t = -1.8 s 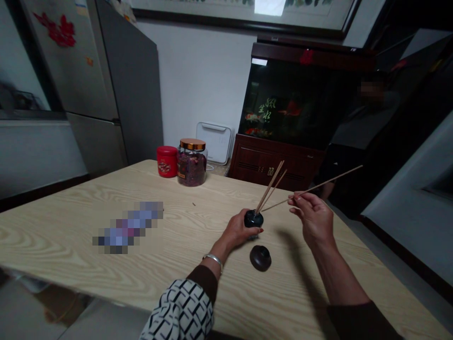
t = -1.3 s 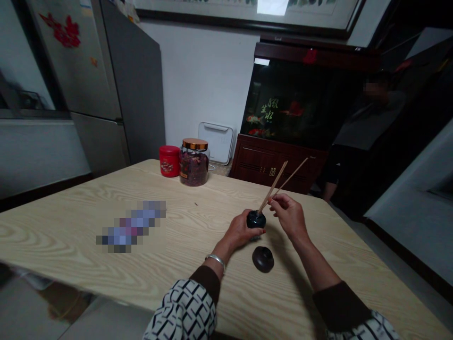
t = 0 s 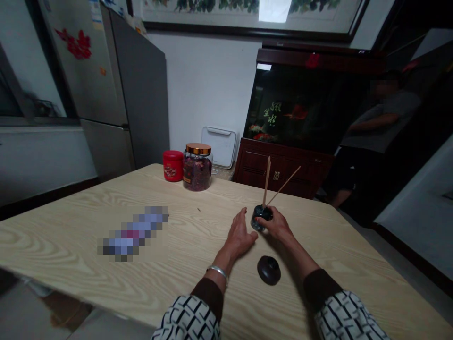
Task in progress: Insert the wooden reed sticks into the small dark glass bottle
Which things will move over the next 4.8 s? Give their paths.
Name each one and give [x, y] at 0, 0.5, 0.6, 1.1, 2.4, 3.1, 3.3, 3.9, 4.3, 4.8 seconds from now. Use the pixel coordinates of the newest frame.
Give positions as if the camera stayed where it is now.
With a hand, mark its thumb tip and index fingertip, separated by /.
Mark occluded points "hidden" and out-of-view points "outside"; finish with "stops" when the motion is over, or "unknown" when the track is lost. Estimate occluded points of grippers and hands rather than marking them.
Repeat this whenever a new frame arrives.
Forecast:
small dark glass bottle: [261, 218] [261, 209] [261, 209] [261, 209] [262, 206] [256, 223] stops
round dark lid: [268, 270] [268, 270] [268, 270] [268, 270] [268, 270] [268, 270] [268, 270] [282, 237] [264, 209] [260, 211]
bunch of wooden reed sticks: [267, 181] [268, 176] [268, 176] [268, 176] [269, 173] [309, 232] [305, 244] [306, 245] stops
left hand: [255, 235]/[246, 208] [255, 228]/[253, 221] [255, 230]/[253, 231] [262, 239]/[259, 203] [270, 215]/[256, 196] [264, 232]/[257, 214] [263, 236]/[255, 215] stops
right hand: [257, 218]/[263, 209] [271, 223]/[272, 222] [277, 234]/[277, 241] [314, 231]/[300, 208] [264, 191]/[265, 190] [310, 231]/[315, 238] [308, 248]/[310, 249] [272, 245]/[270, 226] [259, 208]/[269, 206] [253, 214]/[259, 205]

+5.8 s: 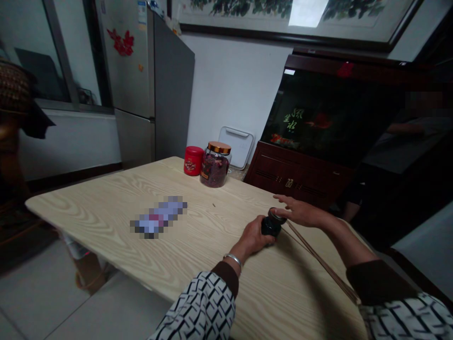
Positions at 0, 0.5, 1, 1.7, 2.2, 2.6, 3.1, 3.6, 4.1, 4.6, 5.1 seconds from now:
small dark glass bottle: [270, 227] [269, 227] [270, 228] [268, 231] [272, 237] [272, 237] [272, 237] [272, 237] [272, 230] stops
left hand: [275, 241]/[269, 221] [275, 240]/[270, 221] [274, 241]/[270, 222] [250, 220]/[250, 209] [258, 225]/[257, 226] [301, 201]/[289, 254] [283, 188]/[284, 258] [278, 210]/[274, 225] [284, 243]/[276, 230] [282, 243]/[274, 228] [283, 243]/[274, 226]
right hand: [272, 212]/[272, 198] [276, 217]/[273, 198] [272, 220]/[271, 211] [271, 233]/[274, 219] [284, 242]/[283, 244] [435, 242]/[382, 287] [451, 236]/[412, 304] [340, 227]/[324, 245] [269, 217]/[282, 217] [271, 223]/[276, 213] [275, 234]/[268, 207]

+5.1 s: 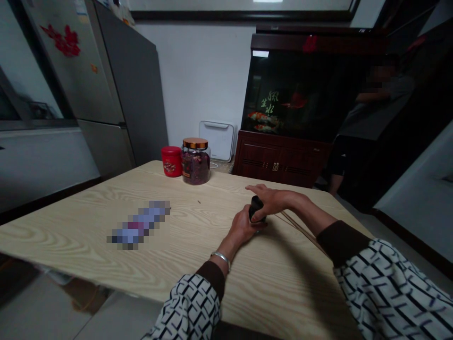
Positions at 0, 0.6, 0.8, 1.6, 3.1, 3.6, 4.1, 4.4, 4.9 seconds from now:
round dark lid: [257, 203] [281, 226] [273, 244] stops
wooden reed stick: hidden hidden hidden [303, 225] [275, 186] stops
wooden reed stick: hidden hidden hidden hidden hidden [298, 223] [308, 208] [320, 179] [291, 178]
right hand: [255, 218]/[248, 194] [275, 227]/[285, 218] [272, 251]/[280, 242] [305, 226]/[304, 229] [268, 196]/[269, 199] [300, 223]/[301, 225] [306, 205]/[306, 207] [311, 183]/[314, 183] [279, 189]/[280, 190]

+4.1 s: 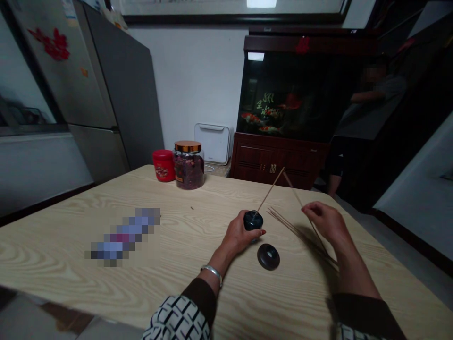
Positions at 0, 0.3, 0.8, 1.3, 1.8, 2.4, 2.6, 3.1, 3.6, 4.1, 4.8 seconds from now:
wooden reed stick: [306, 212] [317, 182] [286, 181] [272, 186] [272, 186] [272, 186] [272, 186] hidden hidden hidden hidden
wooden reed stick: hidden hidden hidden [297, 229] [297, 216] [295, 182] [284, 183] [272, 189] stops
right hand: [304, 209]/[304, 211] [308, 186]/[310, 186] [273, 194]/[275, 194] [297, 228]/[298, 231] [297, 215]/[298, 218] [288, 187]/[289, 189] [277, 191]/[279, 193] [295, 214]/[296, 216] [298, 229]/[297, 233] [297, 230]/[297, 233] [298, 228]/[295, 227]

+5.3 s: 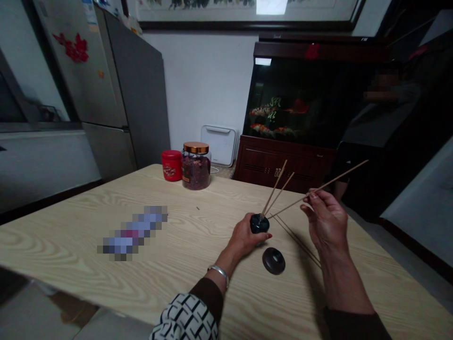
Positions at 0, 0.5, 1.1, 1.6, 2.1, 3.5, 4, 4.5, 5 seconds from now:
wooden reed stick: [319, 189] [288, 188] [280, 190] hidden hidden hidden hidden hidden hidden
wooden reed stick: hidden hidden [302, 242] [308, 232] [317, 190] hidden hidden hidden hidden
wooden reed stick: hidden hidden hidden [300, 248] [300, 248] [300, 246] [307, 216] [305, 183] [277, 185]
right hand: [310, 193]/[313, 191] [278, 198]/[278, 197] [307, 243]/[305, 246] [310, 231]/[309, 233] [312, 196]/[315, 191] [303, 244]/[303, 247] [307, 217]/[307, 213] [287, 195]/[288, 193] [263, 213]/[268, 209]

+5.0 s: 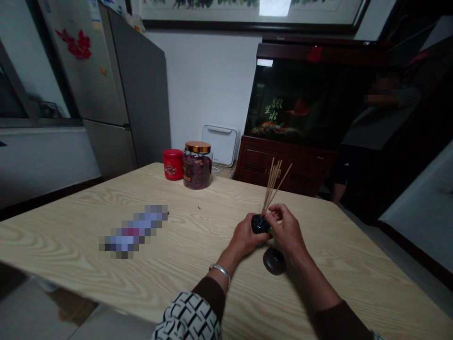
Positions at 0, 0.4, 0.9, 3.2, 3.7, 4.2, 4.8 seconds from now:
small dark glass bottle: [260, 226] [261, 224] [259, 207] [261, 208] [259, 222] stops
bunch of wooden reed sticks: [272, 186] [269, 185] [269, 173] [272, 174] [273, 178] [299, 233] [289, 230]
wooden reed stick: [280, 186] [286, 191] [281, 176] [283, 178] [291, 182] hidden hidden
left hand: [271, 237]/[261, 218] [260, 243]/[249, 207] [252, 231]/[248, 210] [257, 221]/[248, 204] [266, 233]/[259, 216] [268, 236]/[258, 216] [268, 236]/[257, 216]
right hand: [266, 213]/[270, 210] [257, 226]/[260, 216] [259, 207]/[266, 200] [257, 209]/[261, 201] [265, 188]/[261, 199] [299, 236]/[304, 241] [276, 267]/[268, 245]

